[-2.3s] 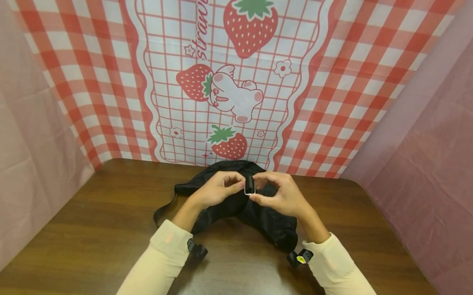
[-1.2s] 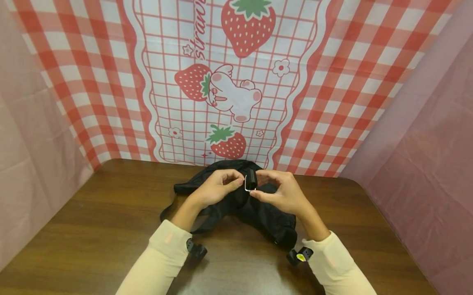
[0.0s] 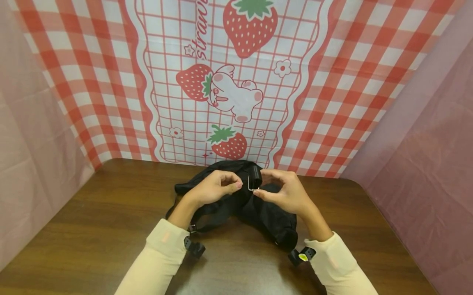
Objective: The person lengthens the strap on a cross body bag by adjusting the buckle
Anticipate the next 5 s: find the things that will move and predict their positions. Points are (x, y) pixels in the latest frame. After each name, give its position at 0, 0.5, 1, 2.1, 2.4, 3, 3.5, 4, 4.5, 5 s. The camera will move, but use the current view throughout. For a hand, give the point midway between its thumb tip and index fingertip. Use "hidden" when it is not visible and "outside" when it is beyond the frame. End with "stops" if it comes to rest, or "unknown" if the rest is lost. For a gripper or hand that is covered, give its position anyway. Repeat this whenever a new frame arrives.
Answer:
left hand: (246, 186) (249, 181) (253, 178) (254, 179) (253, 178) stops
right hand: (259, 184) (258, 185) (260, 180) (258, 180) (258, 189) (258, 197) (259, 201) (258, 191) (258, 196) (257, 198)

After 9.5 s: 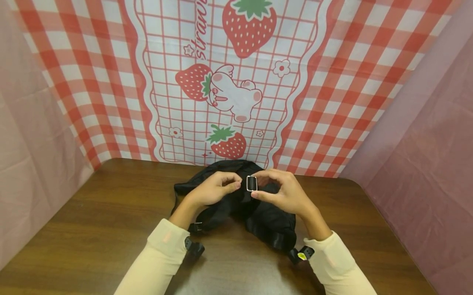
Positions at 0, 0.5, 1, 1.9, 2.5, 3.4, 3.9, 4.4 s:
right hand: (256, 186) (254, 189) stops

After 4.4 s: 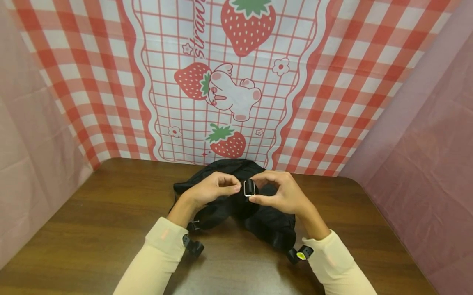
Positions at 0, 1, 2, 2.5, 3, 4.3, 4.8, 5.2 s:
left hand: (245, 190) (245, 186) (243, 190) (243, 187) (242, 187) (250, 180) (251, 177) (249, 172)

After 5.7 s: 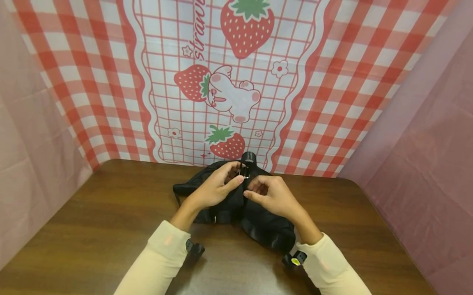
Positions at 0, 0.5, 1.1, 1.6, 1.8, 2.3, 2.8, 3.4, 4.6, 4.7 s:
right hand: (251, 193) (252, 195) (255, 199) (258, 203) (255, 199) (256, 187) (256, 194) (255, 188) (253, 195) (253, 197)

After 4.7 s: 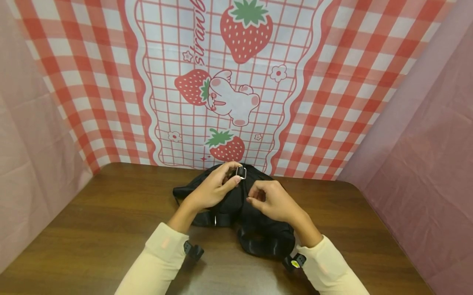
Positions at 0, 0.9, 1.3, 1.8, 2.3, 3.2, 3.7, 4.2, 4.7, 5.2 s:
left hand: (247, 173) (249, 176) (252, 178) (254, 179) (252, 179) (242, 182) (243, 186) stops
right hand: (253, 200) (254, 190) (255, 180) (255, 182) (254, 182) (252, 185) (250, 187) stops

